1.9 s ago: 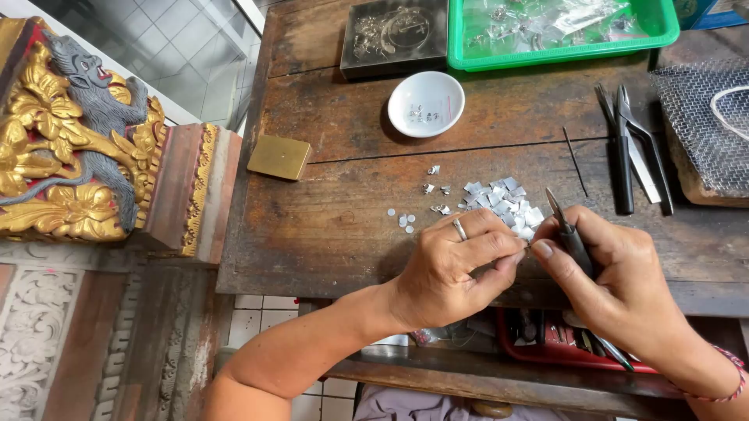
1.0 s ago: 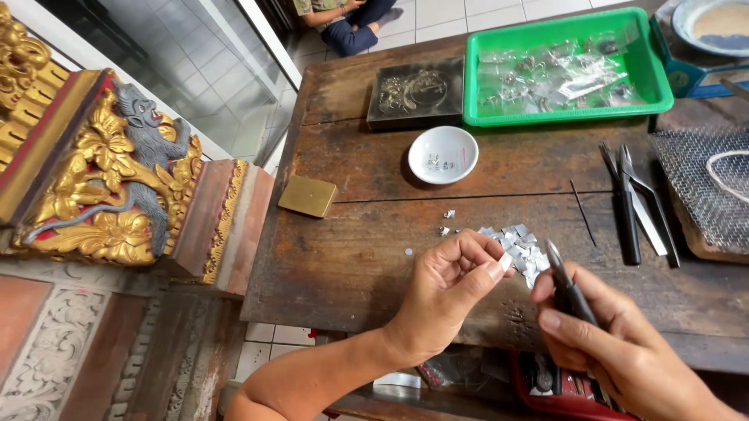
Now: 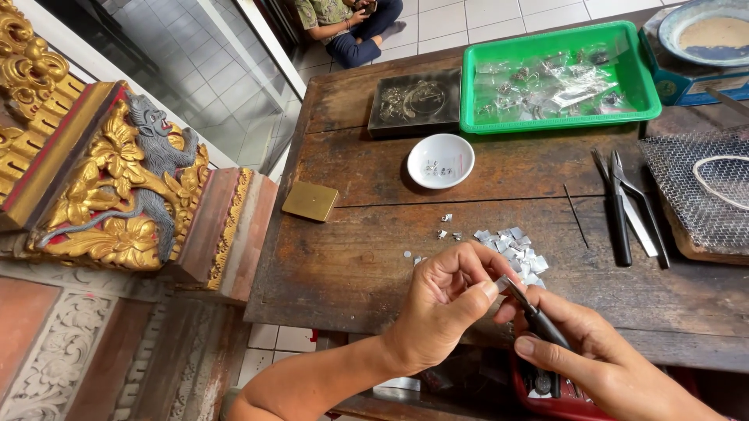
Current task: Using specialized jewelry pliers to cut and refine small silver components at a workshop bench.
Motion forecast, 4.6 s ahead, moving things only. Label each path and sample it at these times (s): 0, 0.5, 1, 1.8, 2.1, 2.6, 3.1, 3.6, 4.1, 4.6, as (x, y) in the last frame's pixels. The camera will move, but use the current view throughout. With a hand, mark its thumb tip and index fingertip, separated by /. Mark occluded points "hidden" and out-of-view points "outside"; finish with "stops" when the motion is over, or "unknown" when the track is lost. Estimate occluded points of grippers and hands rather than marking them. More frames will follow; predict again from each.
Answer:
black-handled jewelry snips: (542, 324) (544, 328) (546, 324) (540, 370) (523, 386) (522, 393) (521, 391) (521, 393) (526, 385) (519, 385)
small silver sheet piece: (501, 284) (501, 285) (500, 278) (494, 320) (495, 339) (501, 344) (502, 343) (502, 344) (511, 334) (503, 337)
left hand: (498, 287)/(478, 296) (496, 287)/(480, 296) (497, 285)/(491, 281) (488, 321)/(477, 329) (492, 341)/(471, 351) (500, 349)/(482, 356) (500, 342)/(482, 347) (502, 346)/(481, 348) (506, 341)/(498, 341) (499, 349)/(484, 353)
right hand: (518, 343)/(494, 329) (519, 343)/(511, 345) (521, 336)/(517, 341) (510, 388)/(506, 375) (496, 395)/(490, 369) (491, 402)/(487, 359) (495, 405)/(504, 336) (492, 403)/(485, 375) (496, 395)/(499, 333) (490, 395)/(487, 339)

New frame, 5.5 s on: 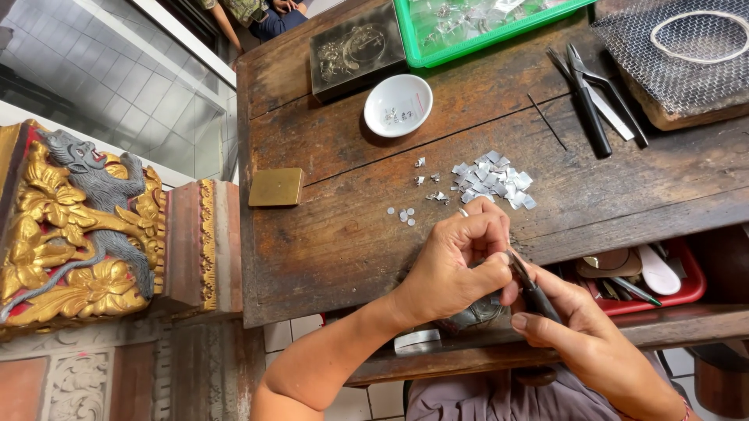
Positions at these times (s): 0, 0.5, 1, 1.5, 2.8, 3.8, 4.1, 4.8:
left hand: (504, 262)/(492, 271) (513, 252)/(507, 258) (509, 262)/(492, 268) (507, 267)/(492, 269) (512, 251)/(499, 257) (506, 253)/(489, 258) (509, 252)/(493, 259) (516, 254)/(499, 264)
right hand: (514, 319)/(492, 272) (513, 305)/(501, 263) (508, 312)/(496, 284) (509, 315)/(496, 296) (512, 309)/(506, 292) (512, 308)/(504, 246) (511, 309)/(496, 255) (508, 308)/(497, 255)

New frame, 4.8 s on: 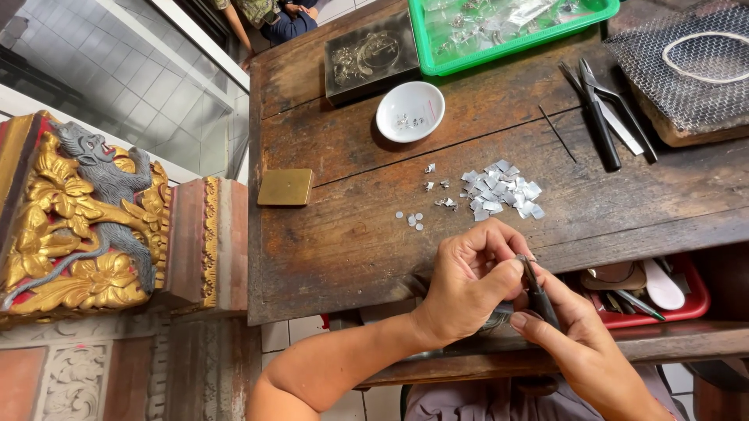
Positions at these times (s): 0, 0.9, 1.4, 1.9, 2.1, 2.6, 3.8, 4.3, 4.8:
right hand: (513, 319)/(503, 265) (517, 322)/(510, 267) (516, 324)/(510, 263) (516, 329)/(517, 265) (518, 329)/(513, 265) (517, 329)/(506, 270) (521, 326)/(512, 262) (515, 327)/(501, 271) (515, 328)/(498, 285)

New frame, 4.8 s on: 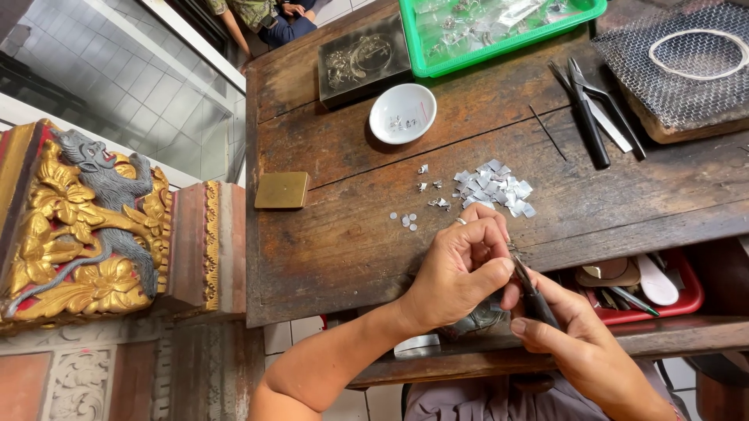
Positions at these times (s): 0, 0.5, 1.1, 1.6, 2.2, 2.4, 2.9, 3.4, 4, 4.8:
left hand: (509, 265)/(500, 271) (507, 265)/(501, 270) (506, 264)/(498, 272) (516, 265)/(510, 265) (512, 271)/(506, 275) (512, 268)/(504, 274) (508, 264)/(500, 272) (508, 267)/(500, 272) (503, 272)/(494, 277) (525, 253)/(532, 251)
right hand: (513, 323)/(495, 281) (514, 325)/(498, 300) (516, 327)/(508, 317) (520, 325)/(512, 312) (515, 323)/(501, 300) (516, 325)/(501, 304) (518, 326)/(499, 294) (514, 323)/(498, 304) (519, 329)/(504, 317) (522, 321)/(520, 311)

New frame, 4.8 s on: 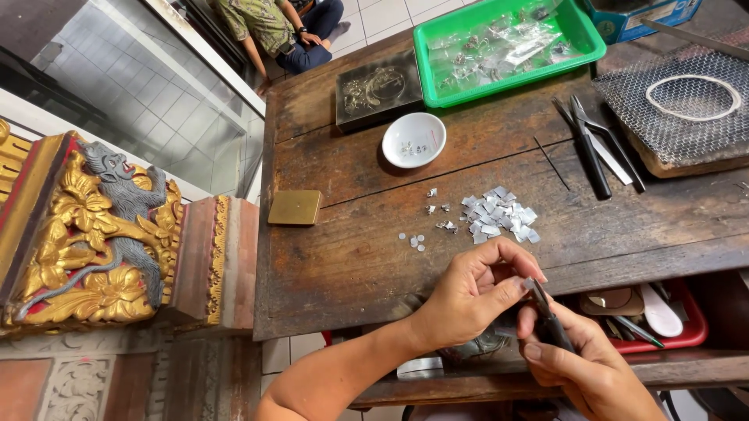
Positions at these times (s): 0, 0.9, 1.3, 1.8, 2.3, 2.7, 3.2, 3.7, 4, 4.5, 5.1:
left hand: (530, 281)/(537, 279) (520, 280)/(514, 272) (524, 294)/(522, 289) (526, 292)/(518, 291) (524, 289)/(518, 290) (518, 292)/(512, 297) stops
right hand: (525, 349)/(523, 339) (525, 344)/(526, 337) (522, 340)/(523, 332) (522, 341)/(520, 332) (520, 342)/(517, 335) (518, 346)/(503, 309) (518, 347)/(504, 298) (519, 347)/(506, 301) (519, 348)/(503, 313) (518, 349)/(500, 302) (516, 348)/(501, 320)

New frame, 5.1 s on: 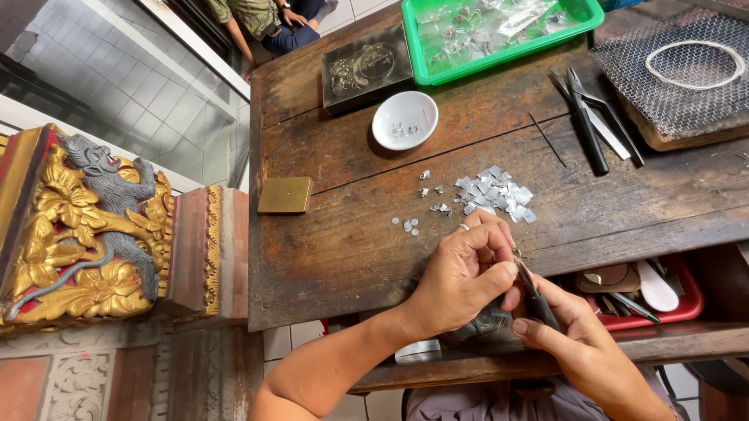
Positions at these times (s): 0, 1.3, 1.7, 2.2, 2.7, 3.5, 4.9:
right hand: (515, 323)/(499, 296) (521, 318)/(513, 301) (521, 323)/(509, 279) (522, 322)/(513, 305) (520, 323)/(507, 297) (519, 324)/(509, 310) (518, 323)/(511, 313)

